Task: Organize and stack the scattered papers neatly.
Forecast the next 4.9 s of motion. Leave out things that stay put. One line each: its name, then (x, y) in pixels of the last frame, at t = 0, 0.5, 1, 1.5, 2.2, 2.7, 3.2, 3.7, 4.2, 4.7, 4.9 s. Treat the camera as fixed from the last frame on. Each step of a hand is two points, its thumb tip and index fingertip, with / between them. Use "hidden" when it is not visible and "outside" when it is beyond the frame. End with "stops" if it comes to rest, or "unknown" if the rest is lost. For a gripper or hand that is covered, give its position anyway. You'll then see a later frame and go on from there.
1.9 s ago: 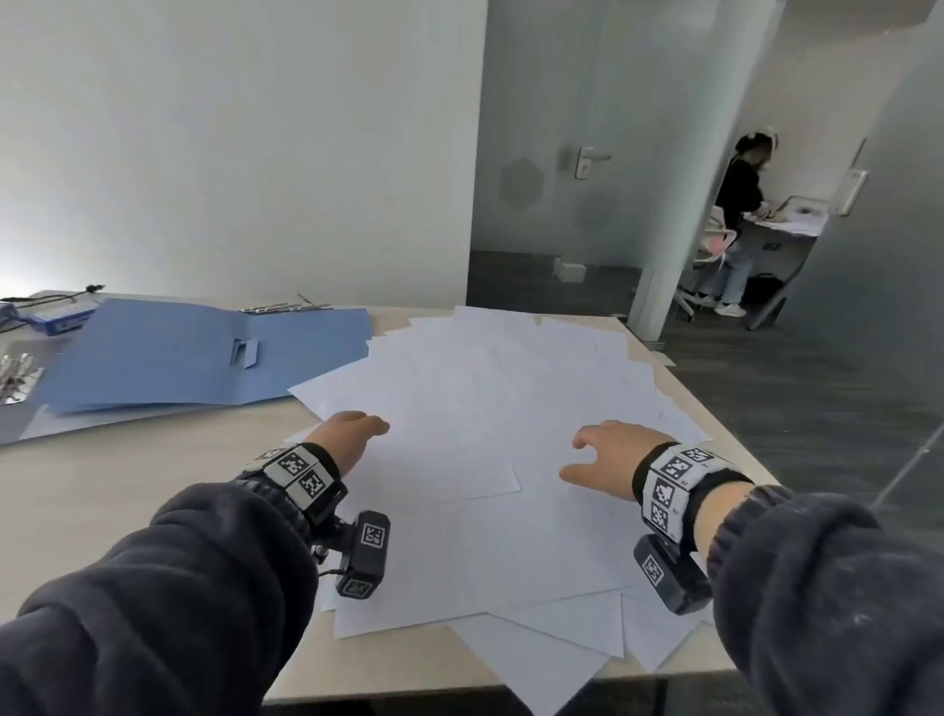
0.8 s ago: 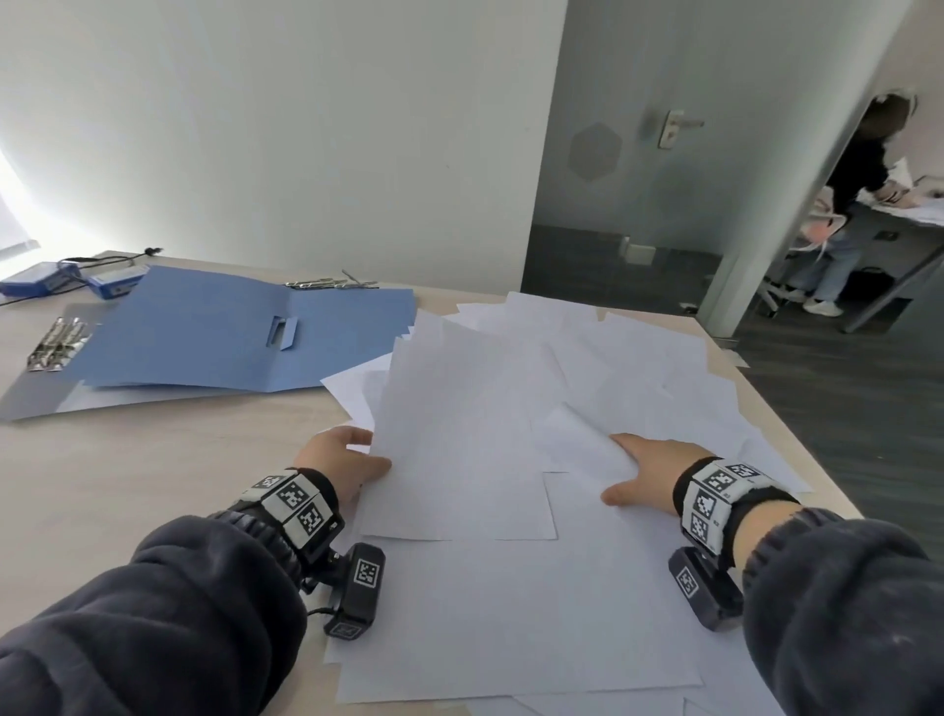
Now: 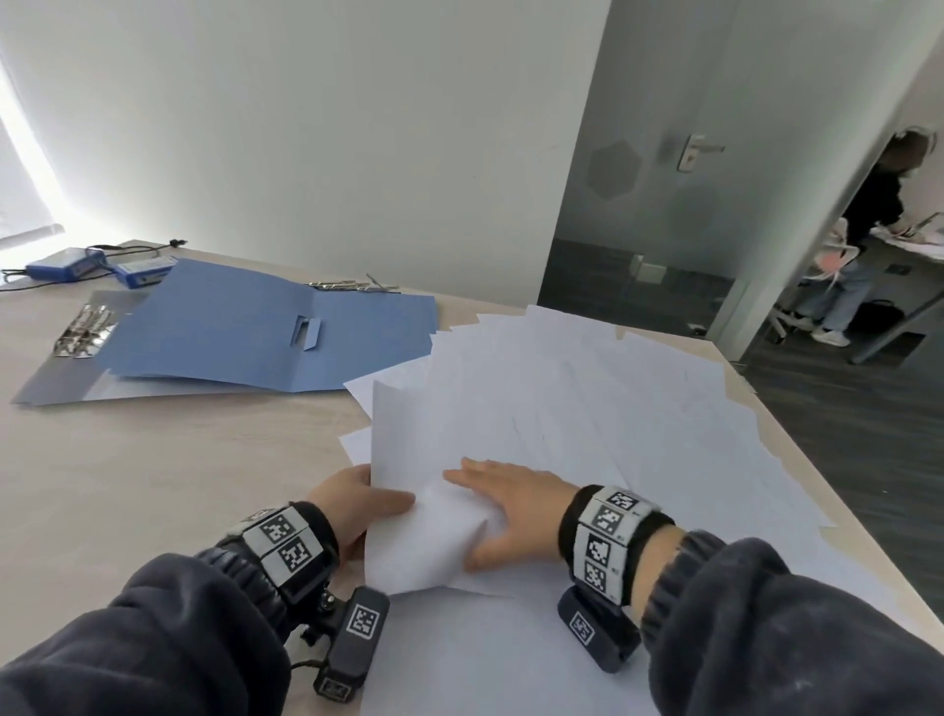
stack of white paper sheets: (435, 480) (436, 479) (439, 478) (427, 479) (413, 478) (427, 475) (429, 477) (441, 483) (448, 490) stops
white paper sheet: (538, 421) (538, 421) (554, 418) (625, 419) (612, 589) (573, 678) (673, 521) (636, 424) (473, 493) hidden hidden
left hand: (417, 504)/(413, 490) (394, 493)/(392, 475) (393, 493)/(390, 476) (370, 487)/(372, 477) (371, 487)/(369, 477) (372, 489)/(374, 477) (376, 486)/(378, 473) (387, 478)/(392, 472) (387, 495)/(389, 478) (380, 508)/(387, 480) (382, 510)/(389, 481)
right hand: (465, 558)/(447, 467) (574, 457)/(617, 433) (615, 460)/(628, 437) (719, 469)/(703, 463) (699, 547)/(692, 542) (641, 579)/(627, 551) (790, 508)/(772, 494) (722, 484)/(716, 481) (554, 473)/(558, 495) (682, 568)/(679, 471) (678, 551)/(682, 456)

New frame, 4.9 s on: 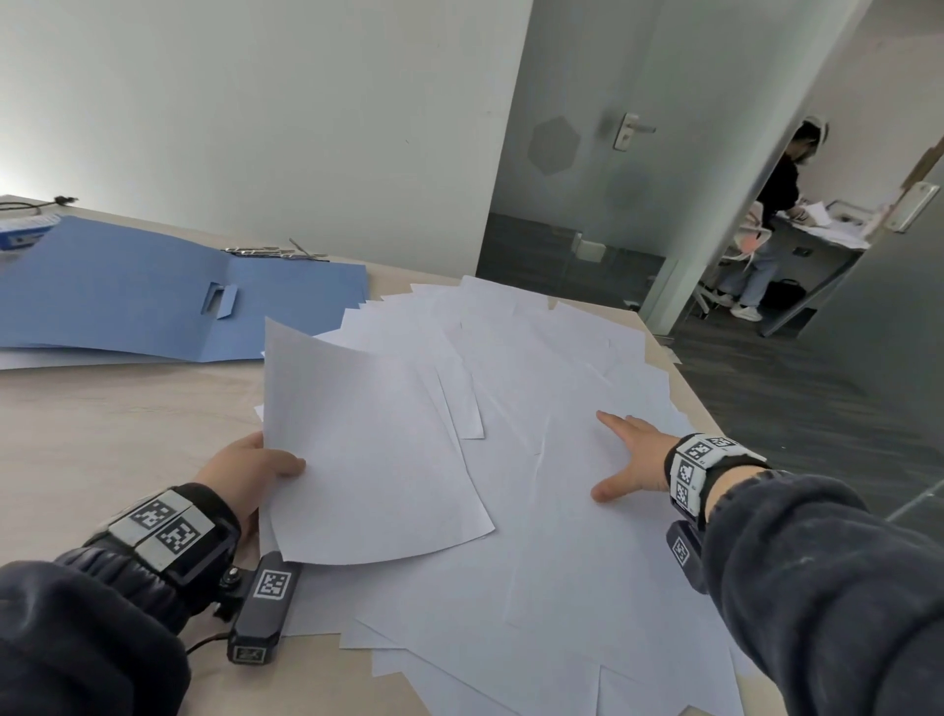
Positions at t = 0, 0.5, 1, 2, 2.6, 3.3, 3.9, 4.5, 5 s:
stack of white paper sheets: (364, 455) (371, 455) (376, 463) (373, 462) (347, 450) (295, 439) (294, 443) stops
white paper sheet: (612, 543) (596, 545) (542, 446) (551, 472) hidden hidden hidden hidden hidden
few white paper sheets: hidden hidden hidden (532, 374) (513, 364) (485, 383) (498, 369) (420, 340) (404, 360)
left hand: (298, 477)/(307, 448) (300, 475)/(310, 452) (304, 472)/(315, 448) (301, 474)/(315, 450) (275, 463)/(287, 440) (221, 459)/(232, 439) stops
right hand: (588, 500)/(599, 415) (613, 452)/(615, 441) (552, 345)/(542, 351) (503, 432)/(534, 383) (538, 389)/(543, 393) (500, 402)/(510, 375) (517, 400)/(521, 390) (433, 373)/(449, 371) (411, 441)/(420, 377)

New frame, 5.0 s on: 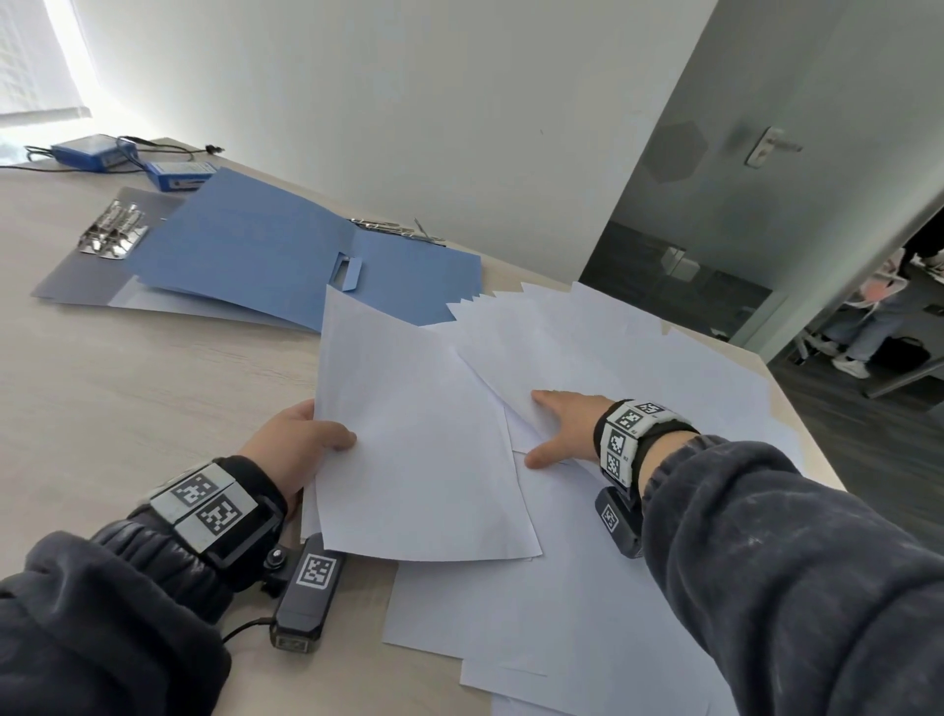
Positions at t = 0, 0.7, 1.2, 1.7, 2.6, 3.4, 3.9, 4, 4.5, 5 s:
stack of white paper sheets: (417, 446) (391, 440) (425, 464) (451, 471) (455, 484) (451, 482) (449, 480) (448, 479) (458, 467) (453, 463)
few white paper sheets: (524, 369) (520, 373) (543, 368) (496, 451) (489, 478) (483, 463) (498, 475) (521, 467) (459, 441) hidden
left hand: (347, 447)/(361, 423) (314, 435)/(327, 419) (354, 454)/(362, 453) (384, 484)/(392, 457) (416, 473)/(403, 454) (403, 476)/(404, 446) (401, 468)/(399, 447) (398, 469)/(398, 448) (405, 486)/(396, 454) (369, 492)/(389, 459)
right hand: (525, 460)/(536, 390) (584, 420)/(570, 416) (615, 428)/(582, 400) (506, 502)/(512, 467) (536, 471)/(565, 422) (539, 472)/(564, 454) (555, 463)/(573, 469) (579, 450)/(597, 460) (552, 425)/(545, 434) (721, 465)/(728, 489)

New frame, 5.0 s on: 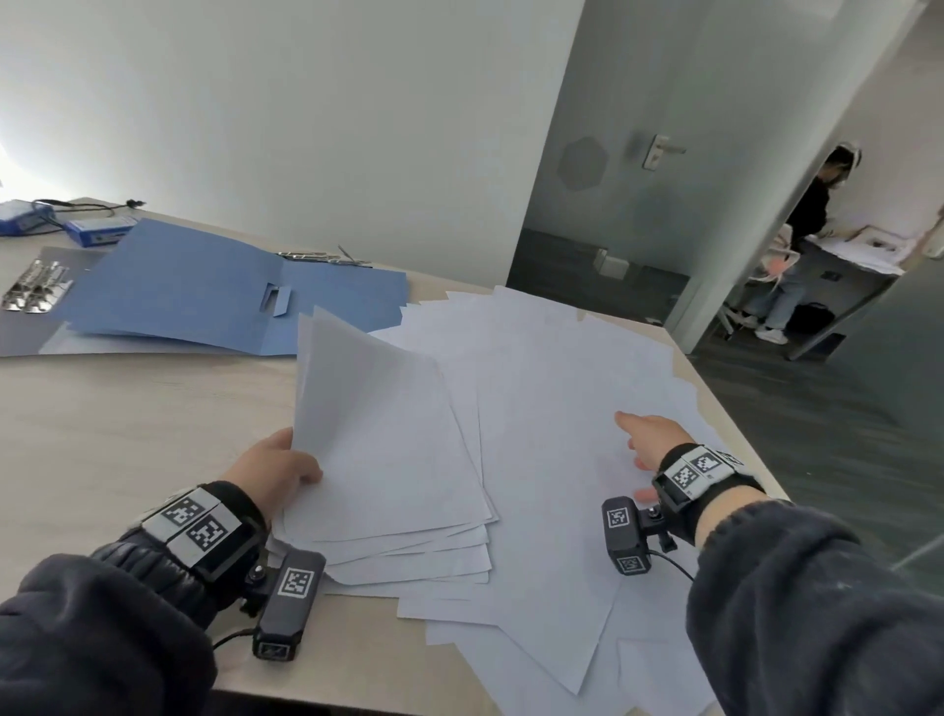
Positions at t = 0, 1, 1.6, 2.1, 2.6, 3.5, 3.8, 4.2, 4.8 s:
stack of white paper sheets: (383, 446) (450, 453) (448, 458) (441, 457) (437, 458) (406, 450) (338, 435) (256, 457) (266, 435)
bundle of white paper sheets: (546, 531) (546, 531) (585, 534) (577, 521) (569, 513) (556, 505) (535, 485) (505, 480) (521, 485)
left hand: (309, 480)/(325, 451) (380, 476)/(400, 446) (376, 482)/(394, 456) (372, 482)/(388, 457) (364, 484)/(382, 458) (330, 481)/(349, 451) (259, 469)/(272, 433) (159, 476)/(165, 439) (292, 418)/(300, 411)
right hand: (612, 412)/(625, 433) (663, 407)/(644, 439) (640, 451)/(634, 468) (592, 473)/(597, 476) (569, 468)/(573, 466) (583, 477)/(587, 469) (593, 464)/(602, 459) (576, 461)/(588, 461) (598, 467)/(603, 474)

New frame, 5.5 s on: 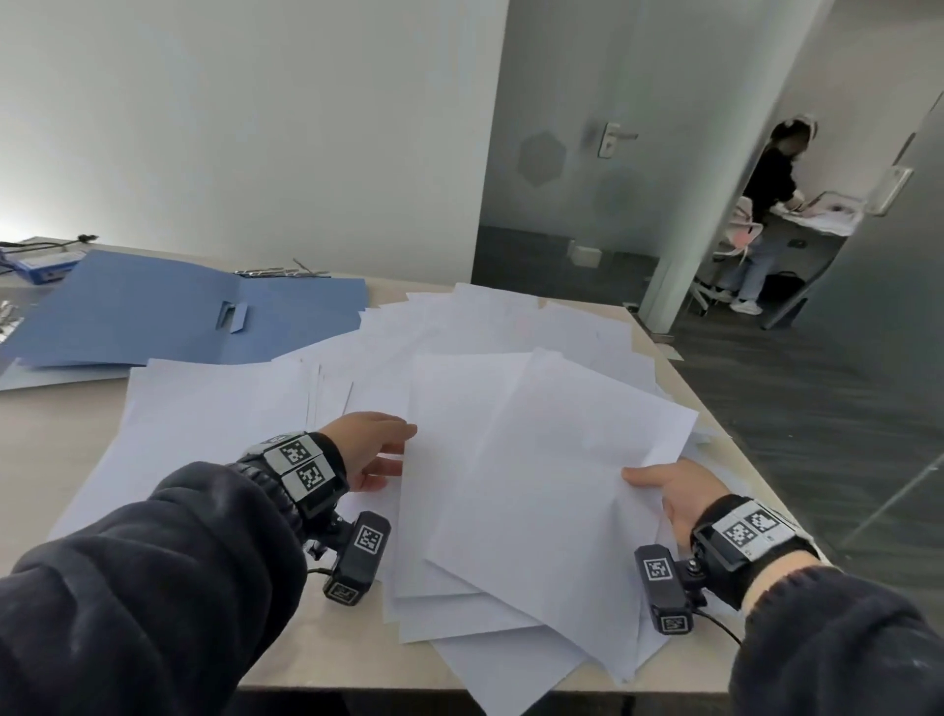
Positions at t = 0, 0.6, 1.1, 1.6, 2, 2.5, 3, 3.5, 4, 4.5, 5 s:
bundle of white paper sheets: (549, 495) (511, 526) (507, 528) (499, 528) (503, 522) (503, 523) (557, 504) (564, 474) (541, 477) (542, 466) (544, 411)
white paper sheet: hidden (639, 411) (622, 407) (636, 483) (592, 449) hidden hidden hidden hidden hidden hidden
white paper sheet: hidden hidden hidden hidden hidden (402, 382) (429, 398) (452, 391) (459, 357) (528, 442) hidden
left hand: (413, 437)/(411, 431) (431, 485)/(439, 468) (420, 498)/(432, 485) (416, 487)/(428, 476) (419, 487)/(431, 476) (424, 484)/(434, 477) (425, 439)/(421, 436) (426, 460)/(421, 424) (439, 397)/(437, 395) (531, 487)/(522, 484) (419, 408)/(420, 412)
right hand: (622, 477)/(616, 464) (584, 457)/(575, 465) (618, 427)/(614, 433) (674, 486)/(666, 484) (606, 458)/(618, 471) (570, 474)/(572, 473) (633, 486)/(640, 477) (648, 475)/(660, 475) (616, 469)/(614, 467) (574, 474)/(577, 474) (609, 454)/(600, 446)

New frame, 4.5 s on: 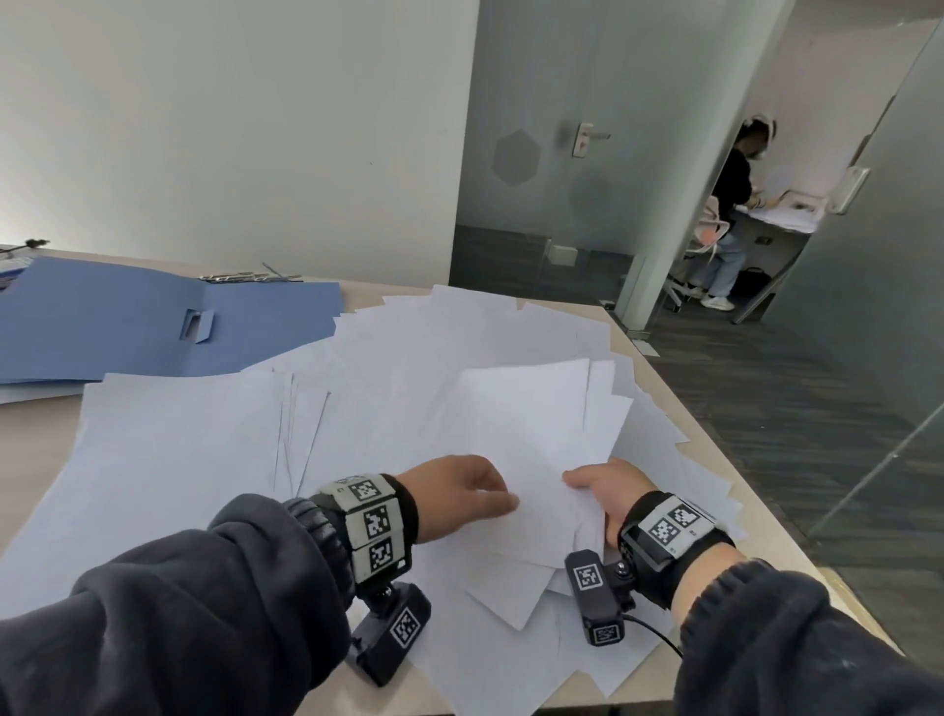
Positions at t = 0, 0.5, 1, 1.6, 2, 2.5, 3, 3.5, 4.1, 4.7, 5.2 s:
bundle of white paper sheets: (524, 472) (524, 418) (491, 492) (484, 489) (492, 466) (459, 483) (426, 503) (422, 321) (424, 379) (297, 407) (179, 487)
left hand: (513, 498)/(503, 495) (396, 420)/(398, 423) (367, 421)/(367, 421) (391, 440)/(395, 447) (329, 442)/(338, 452) (335, 444)/(338, 459) (365, 471)/(366, 455) (355, 325)/(349, 304) (366, 398)/(356, 363) (206, 438)/(212, 420) (50, 511)/(40, 480)
right hand: (556, 480)/(559, 480) (591, 460)/(581, 450) (569, 469)/(562, 459) (554, 470)/(550, 458) (573, 455)/(572, 446) (538, 447)/(532, 437) (495, 436)/(491, 424) (508, 358)/(509, 348) (464, 408)/(469, 394) (368, 427)/(360, 421) (279, 458)/(281, 452)

